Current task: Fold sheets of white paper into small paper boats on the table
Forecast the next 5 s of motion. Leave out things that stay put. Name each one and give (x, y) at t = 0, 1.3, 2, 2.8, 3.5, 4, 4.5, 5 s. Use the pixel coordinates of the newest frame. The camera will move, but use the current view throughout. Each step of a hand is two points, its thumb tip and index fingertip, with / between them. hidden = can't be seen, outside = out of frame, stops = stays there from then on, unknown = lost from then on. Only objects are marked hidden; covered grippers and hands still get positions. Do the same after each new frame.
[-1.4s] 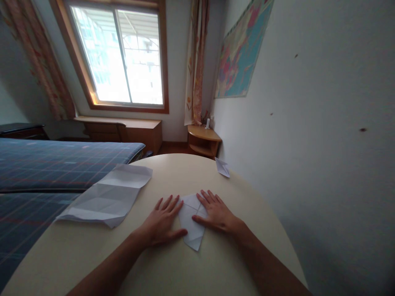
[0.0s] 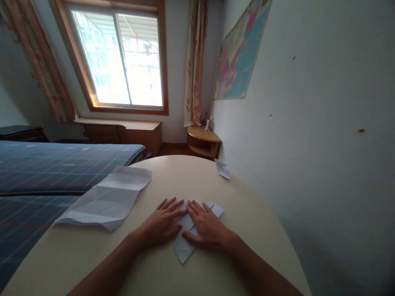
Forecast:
white paper folded into a triangular hat shape: (187, 226) (182, 212) (181, 210) (184, 211) stops
left hand: (178, 228)/(189, 212) (178, 228)/(180, 211) (170, 218)/(175, 215) (165, 216)/(176, 208) (164, 220)/(173, 211) (179, 225)/(184, 209) stops
right hand: (183, 235)/(185, 206) (177, 234)/(183, 204) (193, 214)/(190, 213) (202, 203)/(195, 198) (174, 232)/(177, 207) (177, 231)/(181, 205) (191, 214)/(201, 195) (189, 220)/(191, 201)

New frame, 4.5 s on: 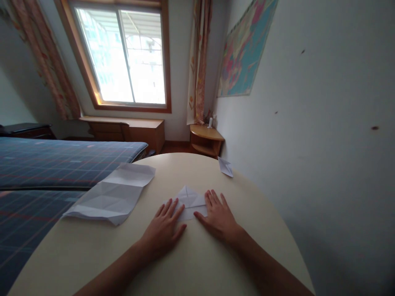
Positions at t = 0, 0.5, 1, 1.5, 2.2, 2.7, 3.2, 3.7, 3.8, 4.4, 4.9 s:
white paper folded into a triangular hat shape: (189, 204) (188, 205) (186, 205) (186, 205) (185, 204) (187, 205) (188, 203) (190, 196) (188, 194) (191, 207) (194, 218)
left hand: (185, 225)/(185, 206) (183, 224)/(184, 205) (180, 220)/(179, 204) (179, 220)/(179, 205) (178, 221)/(179, 206) (178, 220)/(179, 206) (179, 222)/(180, 204) (168, 203)/(170, 203) (166, 200)/(167, 199) (172, 202)/(168, 206) (170, 213)/(171, 213)
right hand: (194, 211)/(204, 193) (191, 217)/(194, 198) (198, 219)/(197, 197) (205, 205)/(202, 204) (207, 203)/(203, 200) (208, 199)/(206, 190) (206, 199)/(204, 193) (216, 190)/(210, 187) (215, 190)/(209, 185) (208, 196)/(206, 197) (210, 202)/(208, 198)

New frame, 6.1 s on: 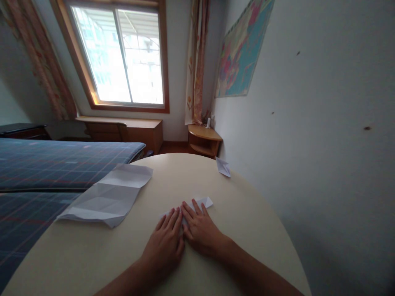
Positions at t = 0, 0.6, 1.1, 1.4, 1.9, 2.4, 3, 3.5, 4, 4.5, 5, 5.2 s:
white paper folded into a triangular hat shape: (187, 215) (189, 216) (187, 216) (187, 216) (181, 216) (188, 215) (186, 217) (186, 215) (185, 214) (187, 208) (187, 204) (186, 204)
left hand: (180, 236)/(183, 213) (182, 235)/(184, 212) (180, 230)/(177, 210) (176, 226)/(171, 209) (174, 224)/(173, 207) (175, 225)/(181, 209) (175, 227)/(182, 212) (176, 218)/(181, 211) (173, 212)/(176, 214) (167, 212)/(170, 207) (163, 208)/(164, 204) (163, 208)/(165, 204)
right hand: (182, 225)/(178, 208) (189, 214)/(193, 198) (192, 213)/(198, 196) (195, 210)/(201, 195) (179, 227)/(179, 206) (195, 216)/(199, 195) (191, 238)/(188, 206) (192, 241)/(186, 207) (198, 208)/(190, 203) (204, 205)/(201, 193) (205, 200)/(204, 190) (204, 200)/(204, 196)

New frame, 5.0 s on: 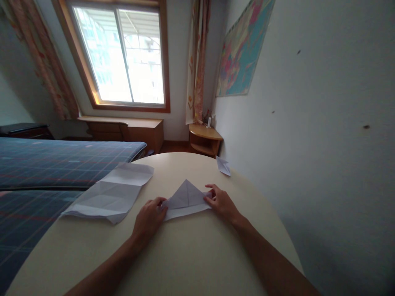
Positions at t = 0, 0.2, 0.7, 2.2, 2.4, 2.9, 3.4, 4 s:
left hand: (164, 206)/(165, 201) (164, 206)/(166, 202) (165, 207)/(173, 201) (178, 221)/(176, 206) (176, 220)/(175, 207) (174, 215)/(175, 211) (169, 208)/(170, 210) (164, 208)/(171, 198)
right hand: (206, 198)/(205, 188) (205, 198)/(204, 194) (204, 198)/(203, 198) (190, 218)/(196, 197) (191, 218)/(196, 197) (200, 210)/(191, 201) (203, 203)/(198, 192) (203, 196)/(201, 187)

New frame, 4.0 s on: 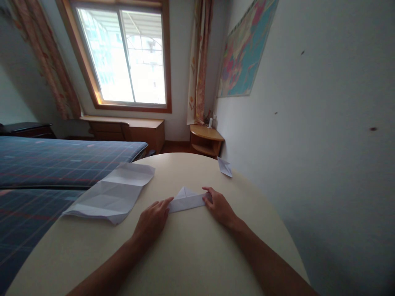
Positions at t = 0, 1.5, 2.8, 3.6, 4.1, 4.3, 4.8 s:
white paper folded into a triangular hat shape: (186, 201) (184, 198) (181, 199) (181, 198) (180, 198) (179, 198) (177, 200)
left hand: (165, 209)/(172, 199) (181, 222)/(184, 206) (176, 222)/(183, 205) stops
right hand: (205, 198)/(202, 188) (197, 206)/(200, 193) (185, 226)/(188, 205) (200, 206)/(205, 206) (202, 207)/(199, 197) (199, 203)/(197, 198) (198, 212)/(194, 203)

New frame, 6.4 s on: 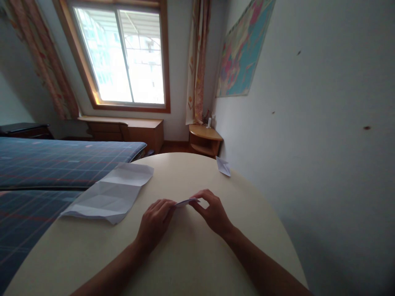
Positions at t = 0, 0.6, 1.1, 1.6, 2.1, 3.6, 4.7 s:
white paper folded into a triangular hat shape: (184, 203) (188, 232) (188, 234) (187, 236) (171, 198) (180, 187) (181, 189)
left hand: (174, 208)/(176, 207) (184, 218)/(184, 202) (185, 218)/(184, 202) (176, 205)/(174, 207) (153, 192)/(149, 193) (161, 195)/(159, 194) (163, 196)/(164, 193)
right hand: (190, 202)/(191, 200) (191, 200)/(192, 198) (188, 203)/(184, 199) (185, 209)/(187, 195) (183, 218)/(183, 203) (198, 195)/(200, 186) (200, 194)/(198, 188)

